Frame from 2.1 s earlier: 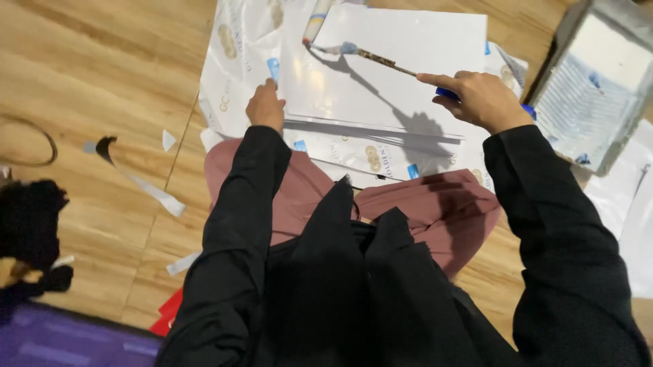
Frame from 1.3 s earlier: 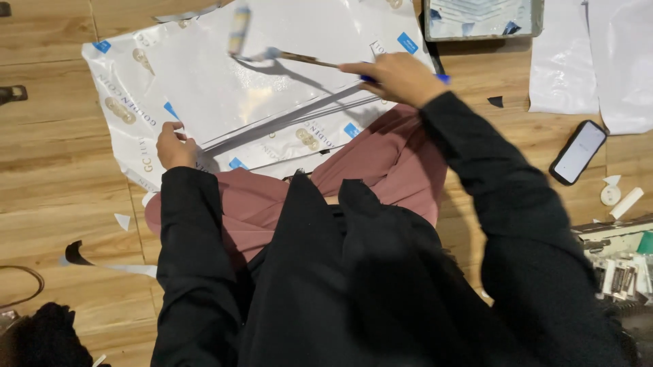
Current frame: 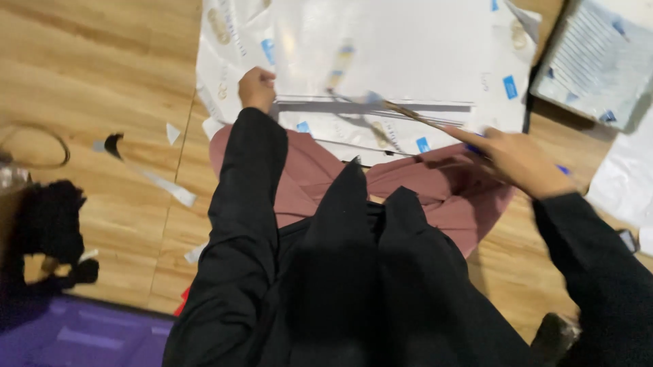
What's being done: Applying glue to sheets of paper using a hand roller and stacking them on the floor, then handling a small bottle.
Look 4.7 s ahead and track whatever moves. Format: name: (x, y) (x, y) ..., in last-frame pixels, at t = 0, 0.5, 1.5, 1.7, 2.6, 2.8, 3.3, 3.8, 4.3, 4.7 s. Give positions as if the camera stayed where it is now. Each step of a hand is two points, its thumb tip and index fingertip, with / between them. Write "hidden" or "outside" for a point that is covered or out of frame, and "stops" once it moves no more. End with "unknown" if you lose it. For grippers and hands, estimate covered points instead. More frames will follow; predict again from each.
paint roller with blue handle: (418, 117) (382, 94) (381, 112) (355, 102) (338, 100) (340, 103) (333, 87) (424, 173) (392, 91) (448, 159)
left hand: (266, 86)/(271, 75) (266, 85)/(257, 74) (194, 76)/(192, 75) (192, 79)/(191, 77) (277, 93)/(273, 84) (271, 92)/(273, 84) (270, 87)/(273, 85) (271, 93)/(277, 87) (271, 94)/(266, 80) (273, 94)/(271, 73)
right hand: (464, 157)/(445, 130) (427, 128)/(406, 105) (434, 142)/(411, 120) (408, 126)/(381, 107) (376, 156)/(364, 123) (374, 160)/(365, 129) (362, 146)/(357, 114) (448, 233)/(448, 197) (409, 150)/(408, 119) (473, 216)/(469, 179)

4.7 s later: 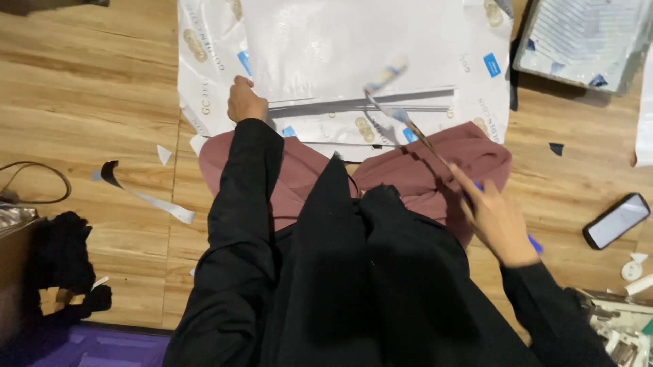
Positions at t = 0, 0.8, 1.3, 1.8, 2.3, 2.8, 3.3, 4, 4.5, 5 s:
paint roller with blue handle: (430, 147) (532, 136) (419, 69) (431, 57) (446, 53) (452, 61) (477, 152) (563, 82) (553, 85) (553, 85)
white paper sheet: (352, 41) (352, 41) (352, 41) (352, 41) (352, 41) (352, 41) (352, 41) (390, 26) outside outside
left hand: (254, 106)/(249, 86) (243, 109)/(248, 93) (249, 110)/(249, 96) (245, 108)/(243, 94) (246, 109)/(244, 94) (245, 107)/(244, 95) (244, 104)/(246, 96) (294, 1)/outside unknown
right hand: (461, 201)/(453, 165) (584, 189)/(574, 153) (462, 108)/(447, 83) (461, 107)/(456, 79) (465, 108)/(467, 81) (466, 116)/(470, 89) (498, 212)/(495, 184) (531, 124)/(586, 104) (472, 54)/(480, 43) (599, 31)/(603, 24)

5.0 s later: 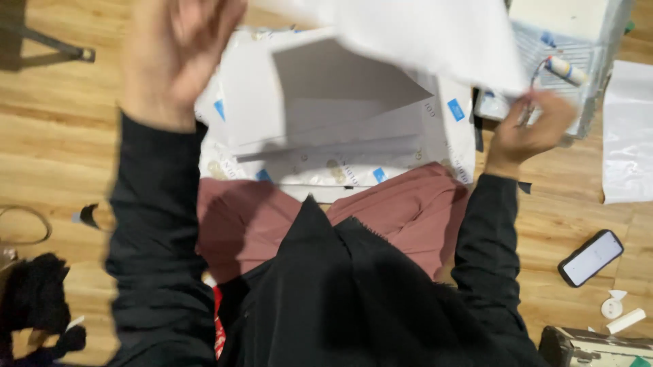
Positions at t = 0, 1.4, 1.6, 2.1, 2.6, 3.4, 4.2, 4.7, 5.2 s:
paint roller with blue handle: (524, 114) (524, 114) (524, 114) (524, 114) (524, 114) (524, 114) (524, 117) (537, 134) (519, 81)
white paper sheet: (413, 25) (336, 100) (338, 96) (443, 62) (394, 26) outside hidden hidden hidden
white paper sheet: hidden (244, 94) (252, 91) (290, 101) (298, 93) (321, 84) (323, 82) (320, 92) (320, 92)
left hand: outside (274, 173)/(264, 158) (276, 169)/(267, 150) (240, 158)/(233, 142) (218, 159)/(208, 139) (220, 132)/(222, 133) (229, 130)/(228, 123) (225, 133)/(225, 127) (224, 136)/(229, 127)
right hand: (531, 94)/(535, 88) (274, 170)/(273, 170) (289, 160)/(289, 159) (534, 49)/(523, 42) unknown

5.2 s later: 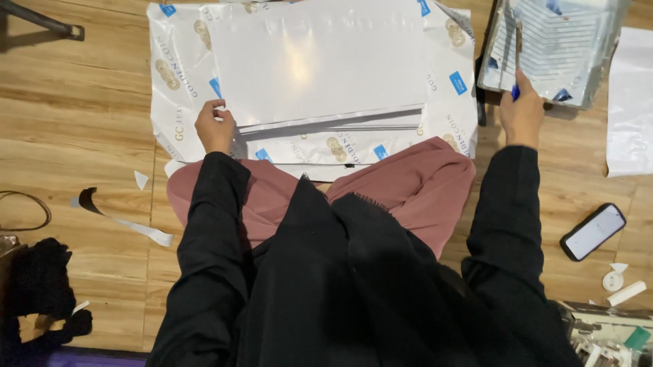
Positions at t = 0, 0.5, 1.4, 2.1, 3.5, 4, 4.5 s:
paint roller with blue handle: (518, 49) (522, 131) (462, 118) (480, 118) (421, 81) (428, 95) (446, 111)
left hand: (219, 113)/(224, 103) (225, 116)/(224, 107) (209, 115)/(216, 104) (210, 115)/(218, 105) (210, 112)/(216, 104) (207, 114)/(217, 105) (206, 117)/(214, 103)
right hand: (510, 96)/(520, 73) (508, 186)/(521, 159) (503, 152)/(496, 129) (524, 138)/(528, 128) (435, 127)/(447, 131) (442, 146)/(453, 147) (469, 156)/(475, 148)

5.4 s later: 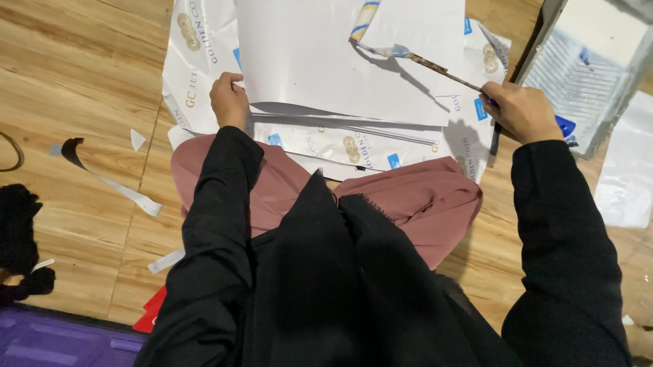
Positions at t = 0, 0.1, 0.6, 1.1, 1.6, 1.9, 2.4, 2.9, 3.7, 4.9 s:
paint roller with blue handle: (444, 71) (461, 80) (449, 96) (490, 121) (406, 79) (487, 143) (401, 122) (557, 156) (349, 115) (327, 102)
left hand: (230, 89)/(240, 80) (225, 94)/(235, 81) (237, 91)/(243, 80) (234, 93)/(243, 83) (245, 91)/(241, 86) (245, 92)/(240, 90) (244, 92)/(240, 90) (243, 95)/(243, 95) (165, 74)/(170, 66) (245, 103)/(249, 102)
right hand: (488, 100)/(498, 102) (502, 110)/(513, 109) (492, 128)/(505, 124) (525, 151)/(537, 145) (445, 115)/(456, 113) (526, 170)/(535, 169) (451, 142)/(454, 133) (597, 196)/(602, 195) (396, 132)/(401, 128) (370, 141)/(374, 141)

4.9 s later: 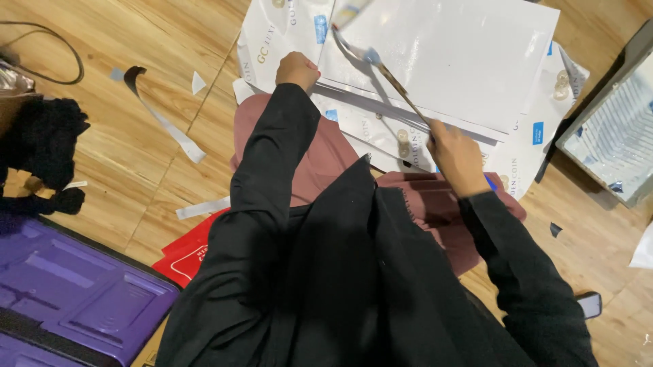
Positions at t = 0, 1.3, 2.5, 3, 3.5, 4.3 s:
paint roller with blue handle: (402, 92) (437, 130) (483, 137) (502, 154) (526, 89) (400, 116)
right hand: (434, 140)/(440, 141) (455, 181)/(463, 181) (483, 192)/(490, 197) (488, 205)/(490, 213) (515, 150)/(518, 155) (425, 170)/(433, 167)

